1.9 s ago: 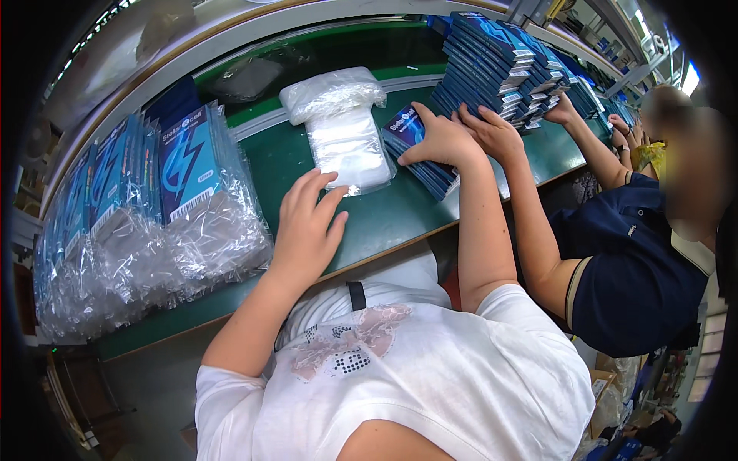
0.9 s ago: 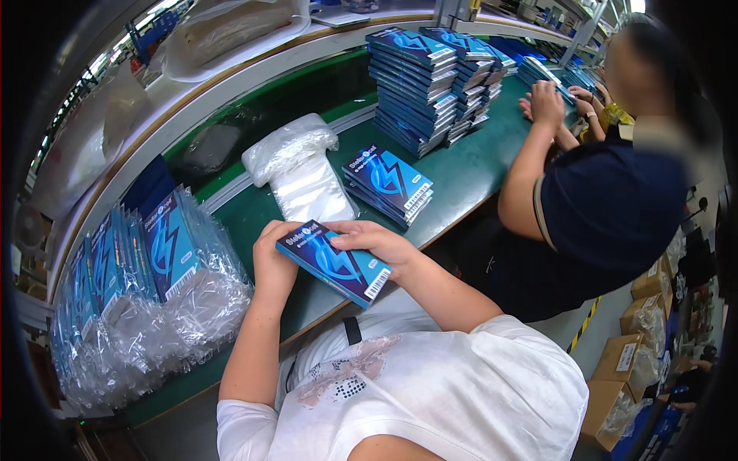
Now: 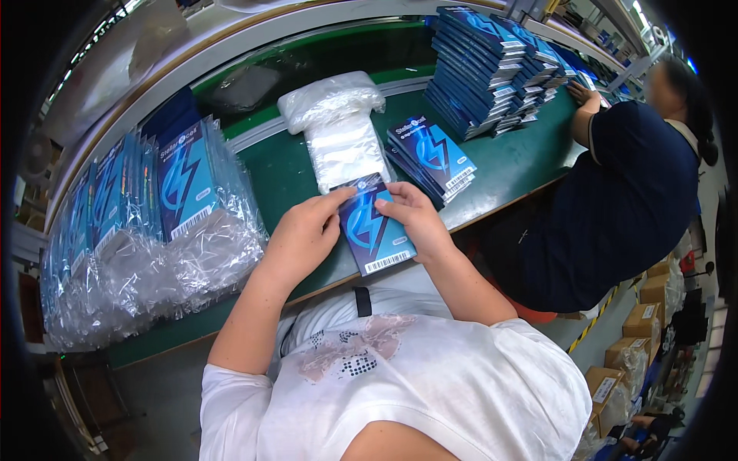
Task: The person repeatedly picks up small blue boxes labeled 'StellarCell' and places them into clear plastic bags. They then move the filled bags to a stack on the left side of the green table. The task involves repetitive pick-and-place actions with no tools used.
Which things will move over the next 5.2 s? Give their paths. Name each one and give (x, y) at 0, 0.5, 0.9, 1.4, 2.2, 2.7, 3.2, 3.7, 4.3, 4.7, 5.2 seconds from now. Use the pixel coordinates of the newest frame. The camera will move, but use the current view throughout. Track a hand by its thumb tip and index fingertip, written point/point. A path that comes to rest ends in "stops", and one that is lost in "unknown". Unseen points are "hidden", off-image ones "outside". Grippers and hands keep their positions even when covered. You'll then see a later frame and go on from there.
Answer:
blue StellarCell box: (372, 225) (347, 226) (388, 155) (283, 155) (177, 177) stops
blue StellarCell box: (432, 152) (432, 152) hidden hidden (417, 152) (418, 140) (383, 224) (394, 216) (374, 167) (329, 172) (372, 203)
clear plastic bag: (349, 161) (320, 181) (392, 172) (281, 185) (188, 203) stops
clear plastic bag: hidden hidden hidden hidden (338, 163) (351, 150) (351, 150) (349, 154) (345, 139) (329, 158) (397, 193)
left hand: (335, 219)/(349, 188) (334, 200)/(333, 177) (384, 229)/(405, 231) (296, 196)/(292, 129) (341, 218)/(345, 201) (332, 188)/(338, 176) (341, 181)/(341, 174) (344, 173)/(348, 167) (366, 170)/(352, 151) (345, 156)/(352, 148) (351, 179)/(378, 175)
right hand: (378, 201)/(376, 190) (359, 233)/(355, 212) (442, 196)/(429, 181) (360, 270)/(364, 186) (406, 166)/(427, 121) (401, 166)/(416, 123) (392, 203)/(365, 184) (401, 198)/(391, 175) (414, 147)/(418, 158) (382, 210)/(386, 131) (447, 140)/(439, 118)

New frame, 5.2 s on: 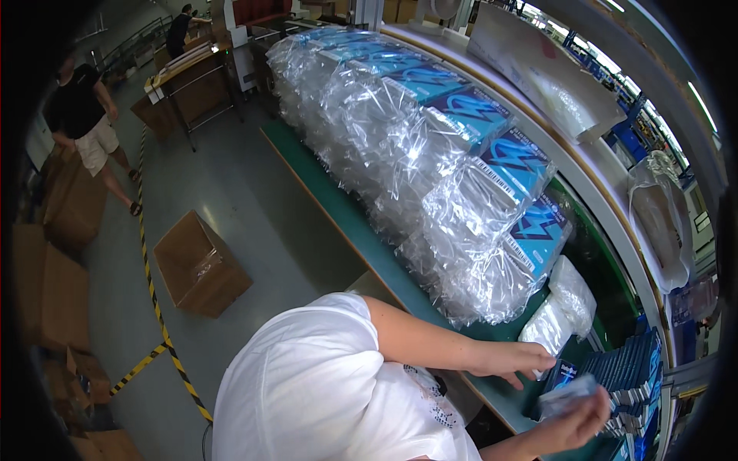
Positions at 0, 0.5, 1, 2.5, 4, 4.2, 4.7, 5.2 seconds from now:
blue StellarCell box: (565, 390) (541, 369) (542, 383) (539, 228) (539, 228) (539, 228) (539, 228) hidden
blue StellarCell box: hidden hidden hidden (558, 405) (535, 376) (536, 357) (527, 391) (543, 226)
clear plastic bag: (567, 396) (529, 370) (528, 386) (526, 246) (526, 246) (526, 246) (526, 246) hidden
clear plastic bag: hidden hidden hidden (545, 335) (550, 330) (543, 347) (524, 392) (522, 242)
left hand: (552, 359)/(549, 369) (522, 367)/(546, 357) (527, 382)/(560, 365) (522, 338)/(534, 339) (544, 359)/(538, 344) (546, 345)/(552, 340) (547, 371)/(543, 389) (538, 251)/(556, 226)
right hand: (592, 401)/(603, 389) (586, 383)/(585, 372) (585, 388)/(576, 374) (573, 409)/(571, 388) (542, 382)/(540, 387) (525, 383)/(540, 370) (541, 398)/(548, 394) (539, 386)/(539, 375)

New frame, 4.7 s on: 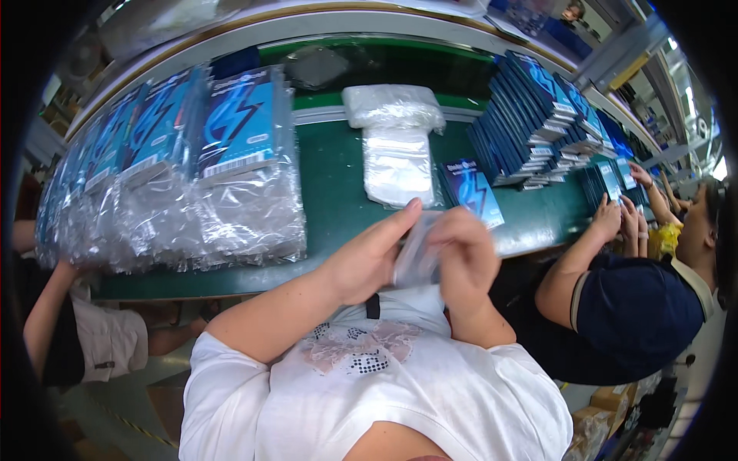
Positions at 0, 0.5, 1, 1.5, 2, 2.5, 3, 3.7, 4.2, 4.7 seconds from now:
blue StellarCell box: (417, 248) (234, 119) (235, 118) (235, 118) (235, 118) (235, 118) (235, 118) hidden hidden hidden
blue StellarCell box: (472, 191) (472, 191) (463, 198) (438, 232) (422, 231) (423, 207) (422, 211) (290, 73) (222, 115) (222, 115)
blue StellarCell box: hidden hidden hidden (479, 211) (479, 211) (479, 211) (479, 211) (479, 211) (464, 205) (474, 242)
clear plastic bag: (420, 248) (239, 152) (236, 149) (236, 149) (236, 149) (236, 149) (236, 149) hidden hidden hidden
clear plastic bag: hidden (403, 166) (398, 168) (402, 167) (397, 161) (408, 164) (414, 191) (295, 88) (224, 149) (224, 149)
clear plastic bag: hidden hidden hidden hidden hidden hidden hidden (421, 171) (421, 171) (399, 170)
left hand: (416, 209)/(443, 220) (248, 144)/(243, 103) (381, 205)/(393, 194) (391, 181)/(396, 175) (380, 184)/(382, 178) (397, 207)/(407, 184) (416, 217)/(425, 202) (267, 132)/(264, 55) (397, 246)/(418, 216) (387, 190)/(394, 180)
right hand: (439, 241)/(436, 235) (432, 224)/(422, 213) (451, 216)/(482, 187) (457, 216)/(440, 198) (433, 216)/(418, 194) (438, 196)/(438, 197) (427, 267)/(456, 192) (425, 251)/(430, 213) (449, 216)/(478, 193) (486, 220)/(451, 211)

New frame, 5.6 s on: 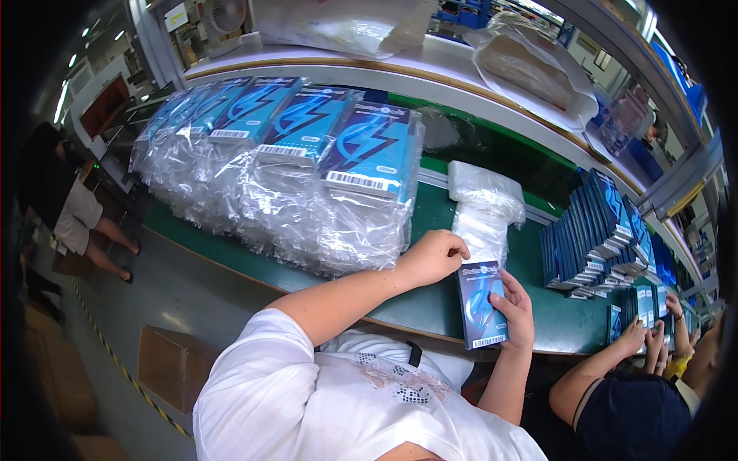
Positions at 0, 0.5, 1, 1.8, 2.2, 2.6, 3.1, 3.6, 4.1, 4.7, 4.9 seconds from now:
blue StellarCell box: (483, 304) (493, 282) (553, 320) (375, 126) (397, 142) (449, 146) (451, 144) (419, 145) (368, 145) (345, 147) (356, 146)
clear plastic bag: (480, 242) (497, 252) (550, 316) (369, 156) (395, 174) (455, 177) (457, 179) (420, 178) (366, 175) (340, 174) (351, 174)
pile of bagged blue boxes: (277, 167) (277, 167) (277, 167) (277, 167) (277, 167) (264, 170) (266, 176) (266, 172) (254, 176) (244, 169) (249, 171)
left hand: (460, 261)/(468, 258) (494, 284)/(495, 266) (512, 312)/(512, 304) (405, 180)/(385, 136) (136, 168)/(136, 148) (159, 189)/(172, 187) (169, 185)/(181, 183) (162, 189)/(173, 190) (159, 181)/(169, 183) (151, 188)/(161, 192) (159, 189)/(167, 193)
right hand: (491, 297)/(495, 271) (502, 295)/(499, 285) (573, 319)/(581, 305) (451, 288)/(455, 265) (435, 210)/(414, 210) (403, 201)/(387, 201) (399, 193)/(381, 199) (379, 181)/(360, 189) (338, 182)/(321, 192) (324, 172)/(310, 183) (329, 173)/(319, 183)

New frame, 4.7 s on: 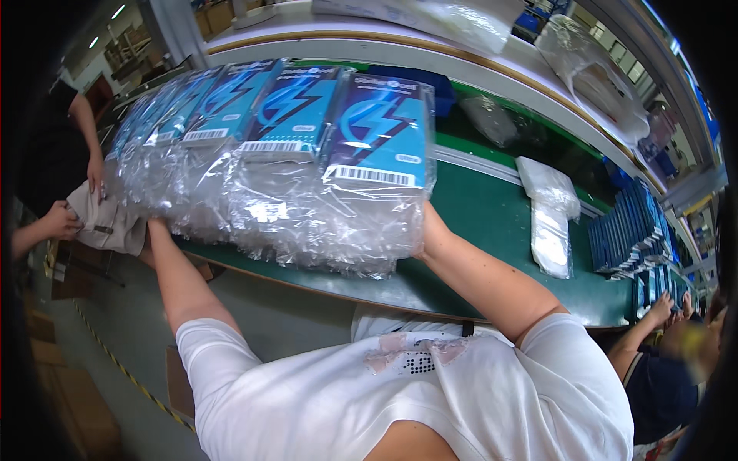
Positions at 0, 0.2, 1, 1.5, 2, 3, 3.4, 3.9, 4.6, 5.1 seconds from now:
blue StellarCell box: hidden hidden (649, 201) (640, 194) (624, 265) (525, 279) (528, 279) (519, 286) (547, 292) (456, 220)
blue StellarCell box: hidden hidden hidden hidden (654, 213) (654, 213) (654, 213) (654, 213) (654, 213) (625, 187)
clear plastic bag: hidden hidden (548, 240) (549, 242) (550, 243) (545, 234) (548, 234) (533, 252) (561, 295) (464, 237)
pile of bagged blue boxes: (271, 161) (276, 162) (244, 164) stops
left hand: (148, 192)/(159, 195) (157, 192)/(167, 195) (396, 333)/(398, 332) (516, 263)/(527, 260) (527, 252)/(533, 249) (516, 240)/(516, 236) (511, 244)/(517, 238) (528, 261)/(527, 257) (510, 251)/(525, 261) (465, 253)/(464, 222)
right hand: (394, 165)/(365, 175) (399, 165)/(373, 175) (443, 305)/(425, 301) (639, 178)/(651, 174) (650, 258)/(624, 238) (549, 269)/(527, 249) (548, 266)/(539, 257) (534, 287)/(527, 291) (520, 303)/(520, 280) (616, 186)/(630, 180)

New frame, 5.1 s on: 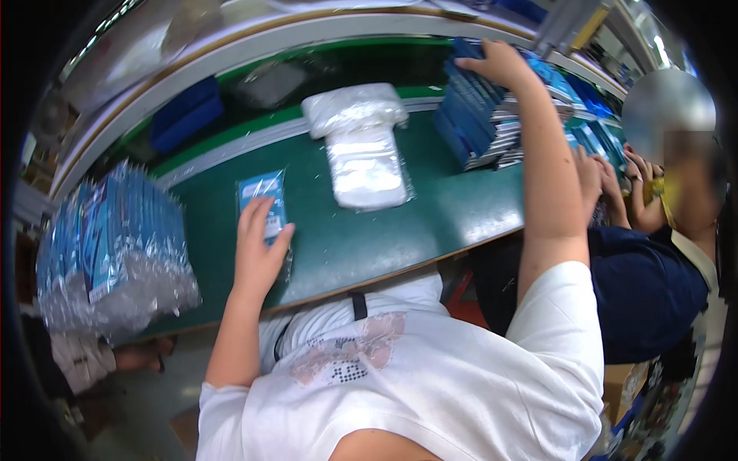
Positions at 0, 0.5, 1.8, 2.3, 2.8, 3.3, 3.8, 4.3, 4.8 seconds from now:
blue StellarCell box: hidden hidden (166, 292) (177, 298) (184, 310) (213, 273) hidden hidden hidden
blue StellarCell box: hidden (102, 246) (174, 285) (179, 296) (204, 309) (206, 318) (98, 209) (114, 184) (110, 193)
blue StellarCell box: (263, 204) (262, 212) (204, 224) stops
blue StellarCell box: (479, 60) (485, 66) (337, 243) (296, 245) stops
clear plastic bag: hidden hidden hidden hidden (190, 316) (218, 283) hidden hidden hidden
clear plastic bag: hidden (110, 269) (177, 290) (186, 301) (211, 314) (214, 325) (107, 231) (122, 205) (120, 216)
clear plastic bag: (264, 219) (263, 228) (196, 247) stops
left hand: (285, 229)/(271, 201) (270, 237)/(256, 207) (218, 286)/(199, 273) (207, 313)/(192, 297) (202, 324)/(183, 311) (218, 328)/(188, 292) (83, 256)/(64, 239) (99, 231)/(77, 222) (89, 241)/(65, 235)
right hand: (458, 64)/(482, 50) (468, 89)/(483, 47) (354, 273)/(339, 221) (217, 299)/(214, 284) (211, 313)/(213, 299) (257, 349)/(239, 300) (97, 211)/(136, 227) (121, 164)/(153, 149) (148, 175)/(162, 183)

